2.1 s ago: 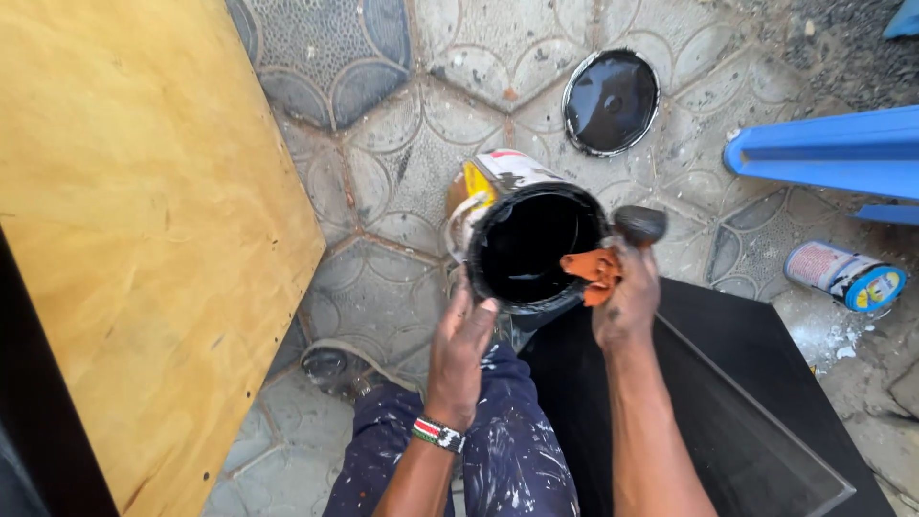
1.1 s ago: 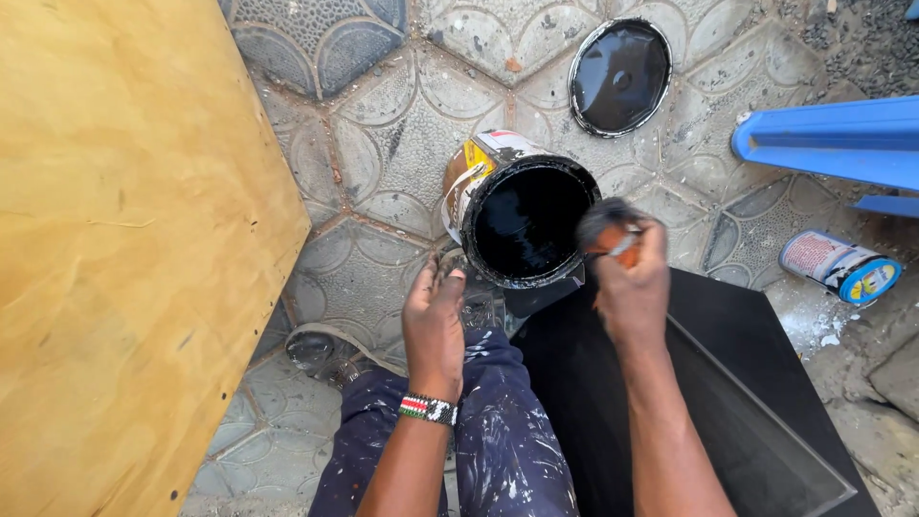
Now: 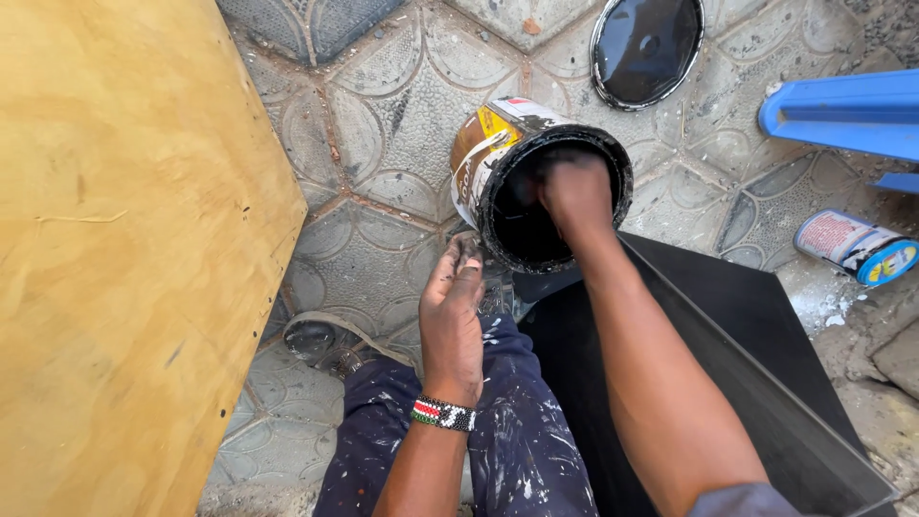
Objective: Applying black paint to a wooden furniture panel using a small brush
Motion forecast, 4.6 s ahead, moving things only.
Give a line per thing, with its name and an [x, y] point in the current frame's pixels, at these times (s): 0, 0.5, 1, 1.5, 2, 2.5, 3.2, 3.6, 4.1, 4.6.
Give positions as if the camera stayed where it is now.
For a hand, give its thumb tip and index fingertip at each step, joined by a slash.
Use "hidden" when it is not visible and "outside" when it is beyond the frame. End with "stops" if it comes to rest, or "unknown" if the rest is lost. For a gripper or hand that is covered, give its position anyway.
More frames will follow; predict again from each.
orange cloth pad with black paint-soaked tip: [526, 187] [526, 232] [546, 232] [528, 218] [701, 380] outside outside hidden [149, 481] outside
left hand: [473, 260]/[451, 236] [457, 258]/[457, 239] [451, 257]/[456, 237] [443, 255]/[452, 233] outside unknown
right hand: [561, 176]/[544, 184] [533, 219]/[528, 204] [530, 211]/[535, 218] [523, 206]/[521, 214] [714, 320]/[652, 316] unknown

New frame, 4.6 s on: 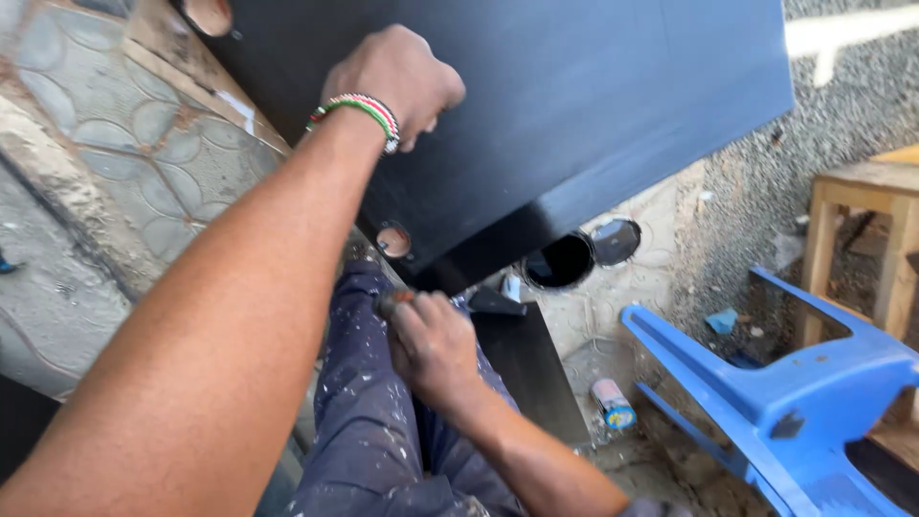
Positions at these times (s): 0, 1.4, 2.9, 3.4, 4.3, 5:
orange cloth pad with black paint-soaked tip: [393, 303] [441, 356] [559, 295] [574, 294] [679, 205] [488, 244]
left hand: [435, 98]/[433, 125] [456, 115]/[446, 147] [551, 337]/[541, 317] [555, 334]/[548, 316] [573, 98]/[475, 167] [555, 70]/[458, 146]
right hand: [419, 312]/[409, 288] [444, 363]/[442, 343] [567, 294]/[567, 282] [579, 286]/[582, 290] [664, 222]/[666, 200] [500, 275]/[493, 245]

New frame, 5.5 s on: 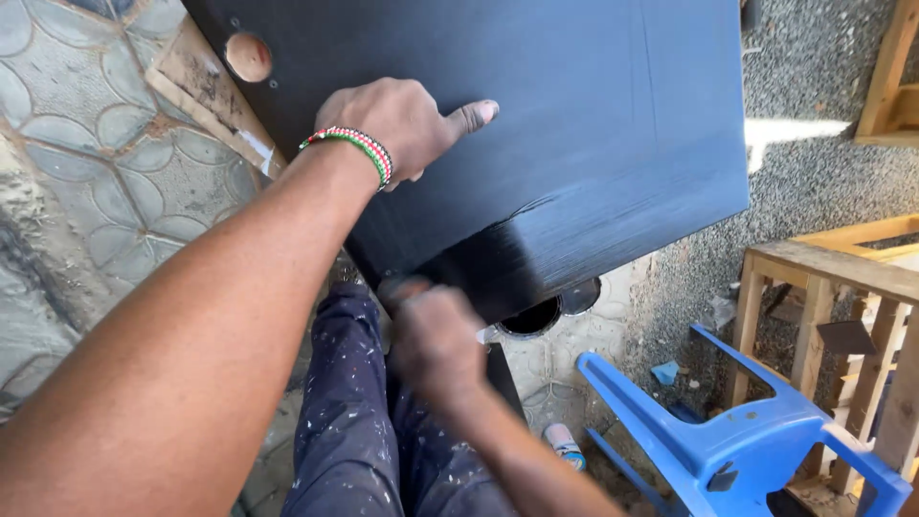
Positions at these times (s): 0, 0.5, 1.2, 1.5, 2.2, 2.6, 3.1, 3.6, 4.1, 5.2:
orange cloth pad with black paint-soaked tip: [405, 290] [362, 301] [554, 195] [506, 201] [531, 328] [513, 313] [514, 318] [511, 329] [566, 319] [769, 140]
left hand: [498, 115]/[415, 181] [490, 116]/[413, 190] [474, 116]/[403, 197] [466, 124]/[403, 205] [500, 410]/[503, 386] [502, 383]/[490, 353] [494, 381]/[481, 356] [494, 379]/[485, 360] [517, 439]/[512, 443] [516, 105]/[440, 187]
right hand: [423, 308]/[419, 294] [394, 315]/[392, 309] [573, 199]/[564, 198] [522, 205]/[520, 202] [531, 334]/[537, 324] [519, 314]/[512, 306] [525, 314]/[519, 313] [515, 322]/[514, 317] [591, 315]/[554, 317] [755, 156]/[758, 159]

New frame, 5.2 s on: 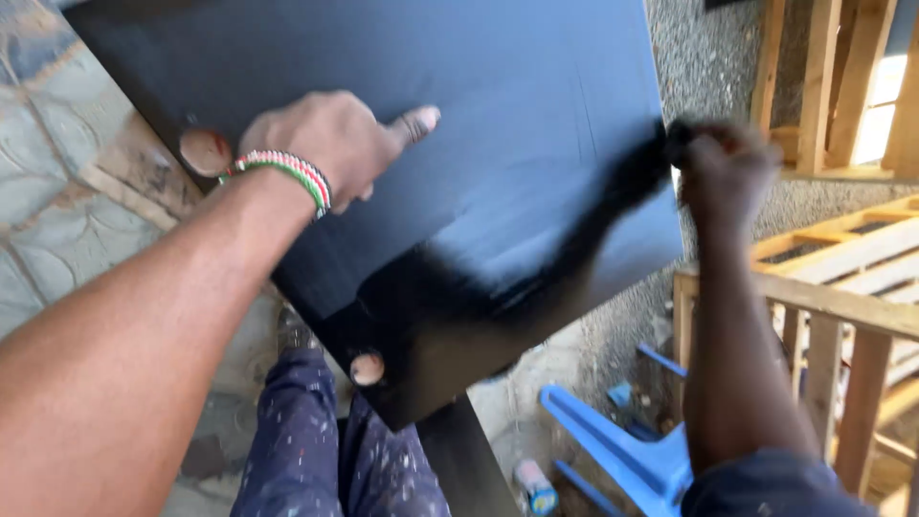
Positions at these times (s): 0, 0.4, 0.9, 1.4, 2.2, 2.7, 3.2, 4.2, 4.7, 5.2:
orange cloth pad with black paint-soaked tip: [685, 142] [418, 296] [315, 347] [332, 313] [555, 187] [392, 283] [269, 398] [472, 340] [479, 356] [477, 362]
left hand: [431, 123]/[360, 214] [463, 121]/[392, 203] [436, 114]/[367, 197] [418, 111]/[350, 200] [404, 134]/[338, 234] [409, 145]/[357, 240] [423, 143]/[380, 230] [496, 380]/[480, 360] [486, 368]/[472, 357] [489, 362]/[471, 355]
right hand: [675, 159]/[677, 161] [438, 324]/[425, 302] [344, 352]/[333, 332] [368, 316]/[360, 314] [559, 183]/[541, 190] [416, 296]/[399, 284] [292, 403]/[292, 393] [476, 339]/[469, 339] [484, 353]/[484, 344] [477, 354]/[477, 353]

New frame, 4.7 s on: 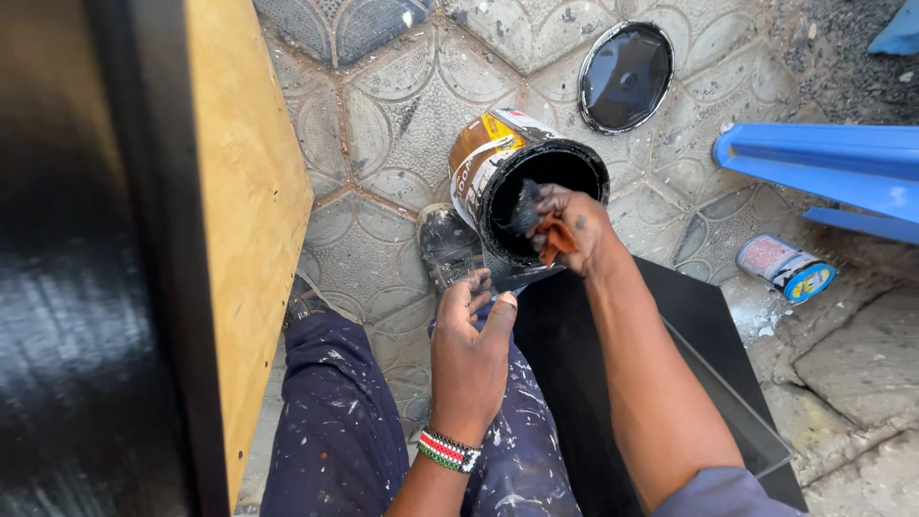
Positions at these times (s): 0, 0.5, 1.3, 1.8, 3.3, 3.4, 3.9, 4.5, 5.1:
orange cloth pad with black paint-soaked tip: [537, 218] [531, 236] outside hidden [45, 516] [85, 339] outside outside outside
left hand: [508, 303]/[489, 275] [502, 298]/[485, 277] outside outside outside outside unknown
right hand: [543, 211]/[539, 196] [528, 225]/[526, 223] outside unknown

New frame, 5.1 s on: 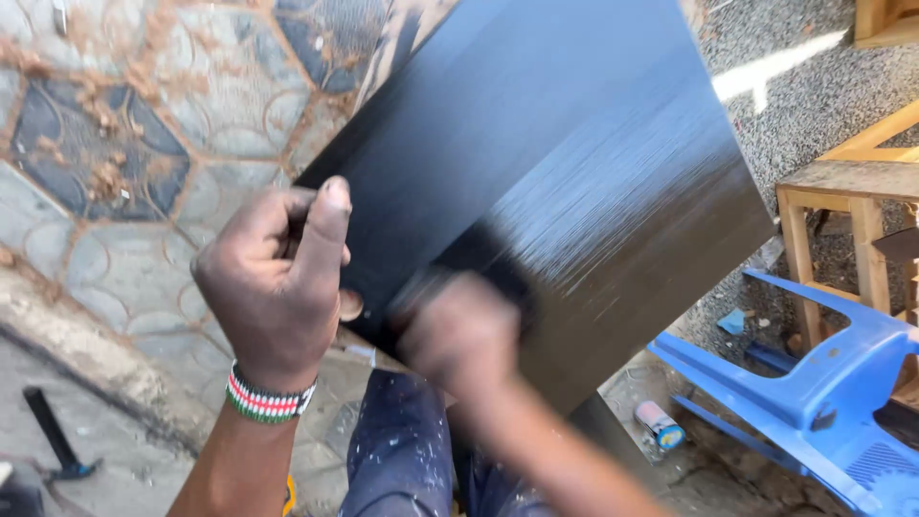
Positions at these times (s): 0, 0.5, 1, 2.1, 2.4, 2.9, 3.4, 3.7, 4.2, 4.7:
orange cloth pad with black paint-soaked tip: [421, 293] [664, 55] [373, 363] [531, 313] [529, 336] [531, 345] [532, 338] [558, 337] [672, 351] [608, 119]
left hand: [334, 187]/[335, 217] [375, 255]/[375, 273] [370, 349]/[376, 328] [558, 348]/[536, 331] [545, 337]/[528, 327] [541, 331]/[529, 323] [536, 334]/[524, 326] [563, 347]/[552, 338] [536, 483]/[530, 484] [247, 202]/[246, 194]
right hand: [457, 309]/[454, 319] [636, 63]/[630, 45] [383, 373]/[381, 346] [539, 311]/[535, 306] [535, 330]/[531, 325] [531, 338]/[527, 339] [533, 331]/[528, 332] [558, 320]/[555, 332] [658, 295]/[628, 287] [579, 150]/[571, 129]

